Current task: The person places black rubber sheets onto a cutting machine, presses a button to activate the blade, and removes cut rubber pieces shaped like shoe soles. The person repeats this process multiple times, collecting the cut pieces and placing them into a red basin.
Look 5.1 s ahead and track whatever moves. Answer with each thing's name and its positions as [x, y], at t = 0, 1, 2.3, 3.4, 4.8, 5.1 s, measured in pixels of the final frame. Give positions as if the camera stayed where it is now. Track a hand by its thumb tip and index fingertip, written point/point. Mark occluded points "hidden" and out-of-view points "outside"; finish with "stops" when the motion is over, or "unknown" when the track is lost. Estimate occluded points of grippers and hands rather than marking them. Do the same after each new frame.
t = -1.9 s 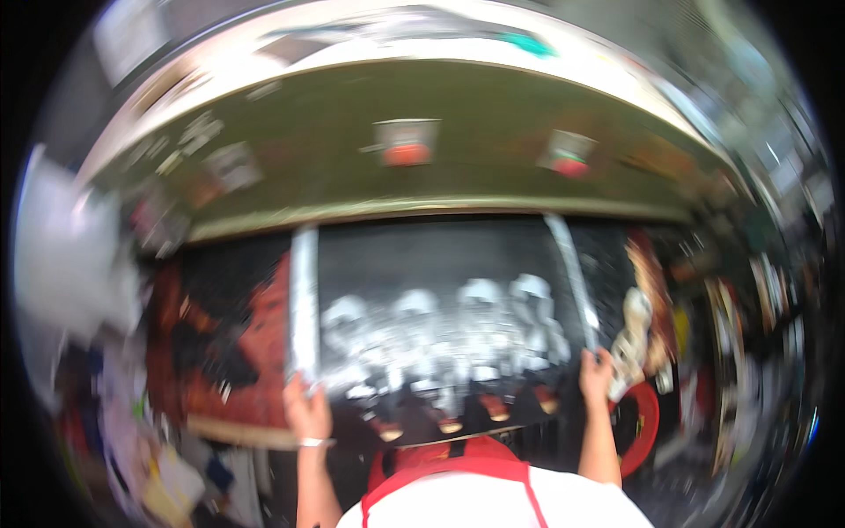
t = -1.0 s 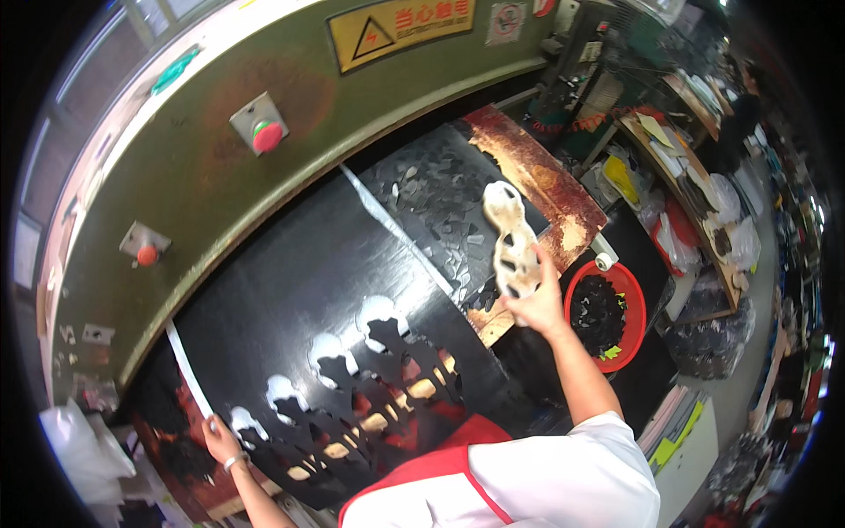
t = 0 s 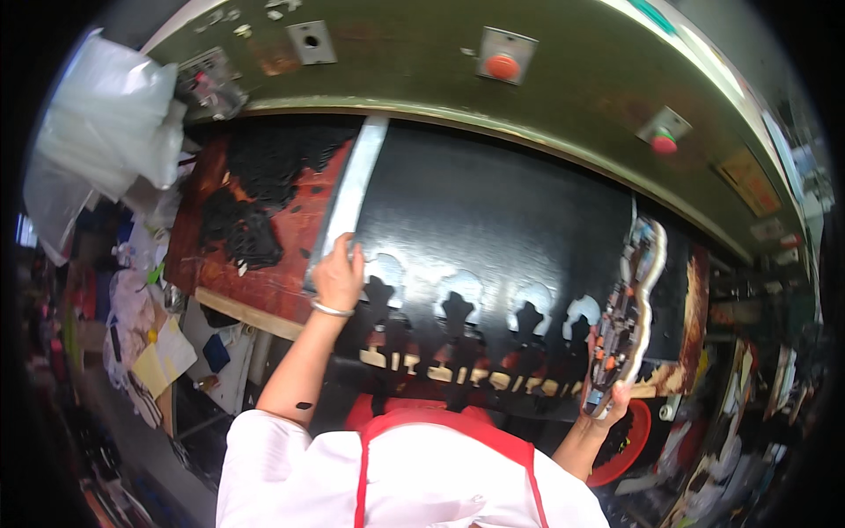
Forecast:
cream sole-shaped cutting die: [626, 317] [438, 153] [431, 175] [455, 224] hidden hidden
large black rubber sheet: [482, 257] [488, 206] [499, 235] [499, 235] [491, 204] [491, 210]
red-brown sliding press board with cutting mat: [456, 251] [458, 245] [455, 255] [455, 255] [455, 255] [446, 232]
left hand: [356, 249]/[348, 236] [350, 205]/[352, 194] [396, 214]/[388, 198] [373, 276]/[373, 241] [375, 188]/[364, 188] [389, 192]/[378, 188]
right hand: [617, 384]/[630, 322] [606, 188]/[607, 185] [595, 219]/[604, 212] [440, 272]/[479, 213] [649, 164]/[649, 177] [645, 242]/[648, 244]

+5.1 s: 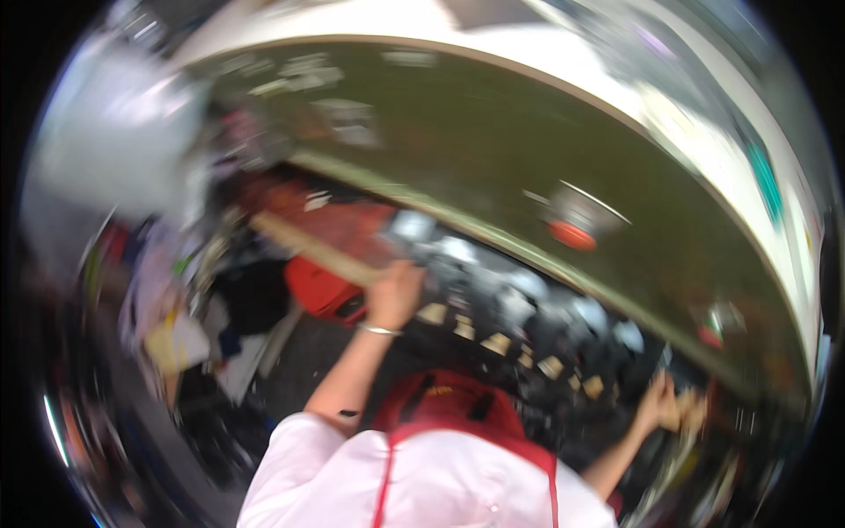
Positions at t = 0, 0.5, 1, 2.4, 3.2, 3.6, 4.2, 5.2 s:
cream sole-shaped cutting die: hidden [550, 268] [515, 317] [575, 315] [568, 294] [558, 317] [573, 386] [629, 336]
large black rubber sheet: [522, 310] [533, 330] [501, 346] [514, 339] [532, 333] [537, 344] [508, 379] [535, 340]
red-brown sliding press board with cutting mat: [475, 297] [456, 277] [394, 306] [503, 339] [553, 339] [586, 359] [500, 381] [547, 346]
left hand: [422, 276]/[412, 267] [409, 309]/[402, 310] [429, 339]/[427, 311] [368, 268]/[370, 257] [378, 261]/[373, 258] [346, 289]/[336, 271] [387, 363]/[399, 337] [387, 267]/[388, 250]
right hand: [660, 371]/[664, 371] [656, 382]/[661, 383] [493, 378]/[530, 340] [629, 347]/[641, 347] [633, 373]/[628, 378] [607, 401]/[618, 405] [550, 439]/[593, 401] [653, 340]/[663, 341]

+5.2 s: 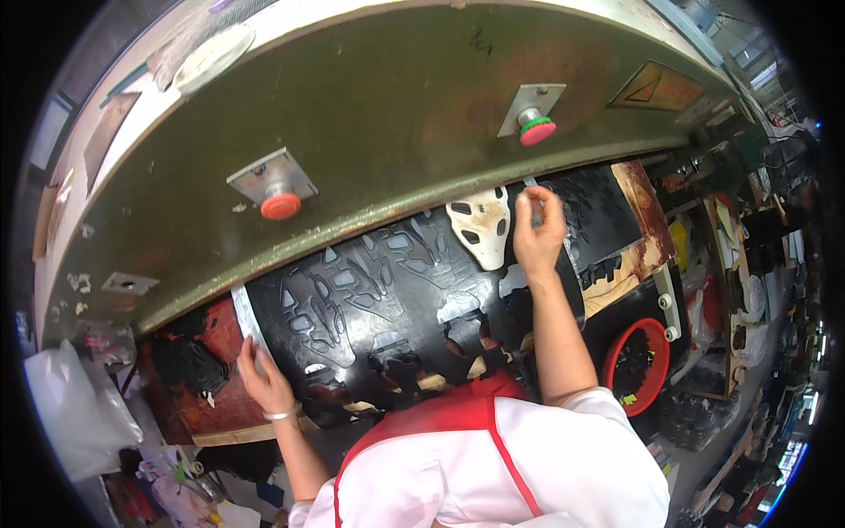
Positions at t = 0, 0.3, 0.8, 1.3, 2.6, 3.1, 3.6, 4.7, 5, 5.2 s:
cream sole-shaped cutting die: [479, 222] [466, 198] [465, 205] [497, 263] [643, 346] [632, 337] [613, 332] stops
large black rubber sheet: [403, 304] [398, 293] [401, 284] [410, 302] [421, 334] stops
red-brown sliding press board with cutting mat: [409, 304] [406, 271] [402, 292] [411, 296] [406, 290] stops
black rubber sole cutout: hidden hidden hidden hidden [534, 365] [548, 361] [537, 356] [517, 366] [430, 311] [242, 200]
left hand: [260, 353]/[251, 340] [277, 345]/[279, 350] [270, 341]/[278, 350] [278, 404]/[294, 404] [529, 420]/[509, 385] [532, 391]/[534, 383] [518, 375]/[524, 379] [502, 366]/[505, 372] [409, 297]/[420, 303] [163, 185]/[186, 183]
right hand: [517, 198]/[529, 189] [519, 142]/[527, 153] [549, 215]/[554, 220] [568, 315]/[586, 304] [667, 371]/[641, 341] [623, 371]/[619, 343] [528, 393]/[524, 394] [521, 380]/[517, 380] [529, 379]/[531, 391] [536, 392]/[540, 400]

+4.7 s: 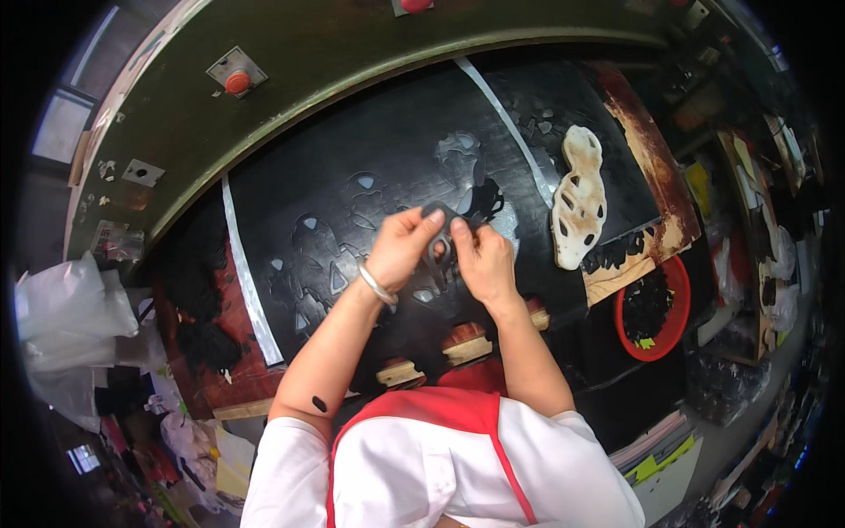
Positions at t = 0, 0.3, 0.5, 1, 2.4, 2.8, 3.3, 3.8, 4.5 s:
black rubber sole cutout: [456, 218] [355, 153] [216, 76] hidden hidden hidden hidden hidden hidden
black rubber sole cutout: [389, 238] [389, 238] [389, 238] [405, 248] [172, 157] hidden hidden hidden hidden
black rubber sole cutout: [330, 271] [330, 271] [330, 271] [330, 271] [330, 271] [330, 271] [349, 275] [172, 219] hidden
black rubber sole cutout: [293, 301] [293, 301] [293, 301] [293, 301] [293, 301] [293, 301] [293, 301] [293, 301] [307, 316]
left hand: [435, 212]/[442, 224] [334, 139]/[345, 146] [172, 69]/[185, 69] [423, 297]/[440, 281] [106, 151]/[122, 140] [222, 225]/[223, 211] [353, 289]/[360, 277] [124, 221]/[138, 207] [364, 373]/[355, 356]
right hand: [456, 228]/[466, 244] [479, 244]/[487, 263] [489, 259]/[500, 275] [471, 266]/[489, 293] [457, 237]/[453, 261] [423, 322]/[433, 327] [409, 299]/[407, 310] [386, 301]/[391, 320] [379, 333]/[375, 349]

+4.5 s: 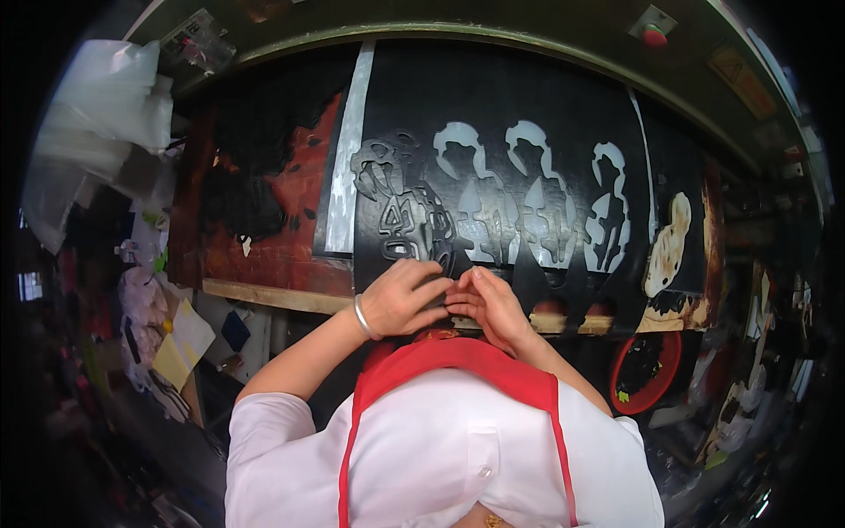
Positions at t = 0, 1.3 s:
black rubber sole cutout: [409, 218] [415, 197]
left hand: [439, 304]/[446, 282] [399, 180]/[412, 184]
right hand: [475, 271]/[460, 284] [470, 232]/[473, 248]

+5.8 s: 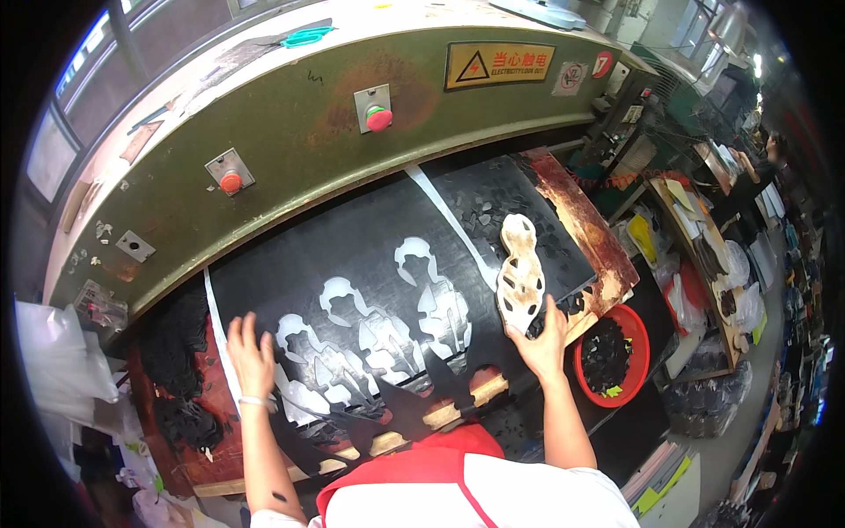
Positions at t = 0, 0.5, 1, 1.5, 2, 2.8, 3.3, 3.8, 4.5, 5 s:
cream sole-shaped cutting die: [520, 273] [532, 265] [554, 271] [269, 326] [248, 301] [256, 270] [260, 255] [255, 276] [255, 276] [280, 315]
large black rubber sheet: [357, 310] [367, 309] [343, 316] [297, 310] [297, 310] [295, 253] [314, 259] [293, 290] stops
red-brown sliding press board with cutting mat: [383, 304] [383, 304] [383, 304] [383, 304] [383, 304] [383, 304] [308, 286] [303, 322] stops
left hand: [266, 343]/[251, 321] [264, 361]/[243, 341] [299, 393]/[271, 371] [286, 393]/[260, 377] [274, 365]/[252, 348] [240, 320]/[244, 329] [240, 322]/[244, 334] [256, 316]/[249, 316] [228, 357]/[213, 348] [271, 378]/[253, 358]
right hand: [512, 330]/[551, 296] [540, 307]/[553, 271] [589, 288]/[562, 271] [320, 375]/[319, 317] [279, 354]/[280, 299] [393, 115]/[442, 95] [468, 218]/[476, 221] [382, 228]/[389, 207] [338, 322]/[341, 285] [279, 355]/[291, 295]

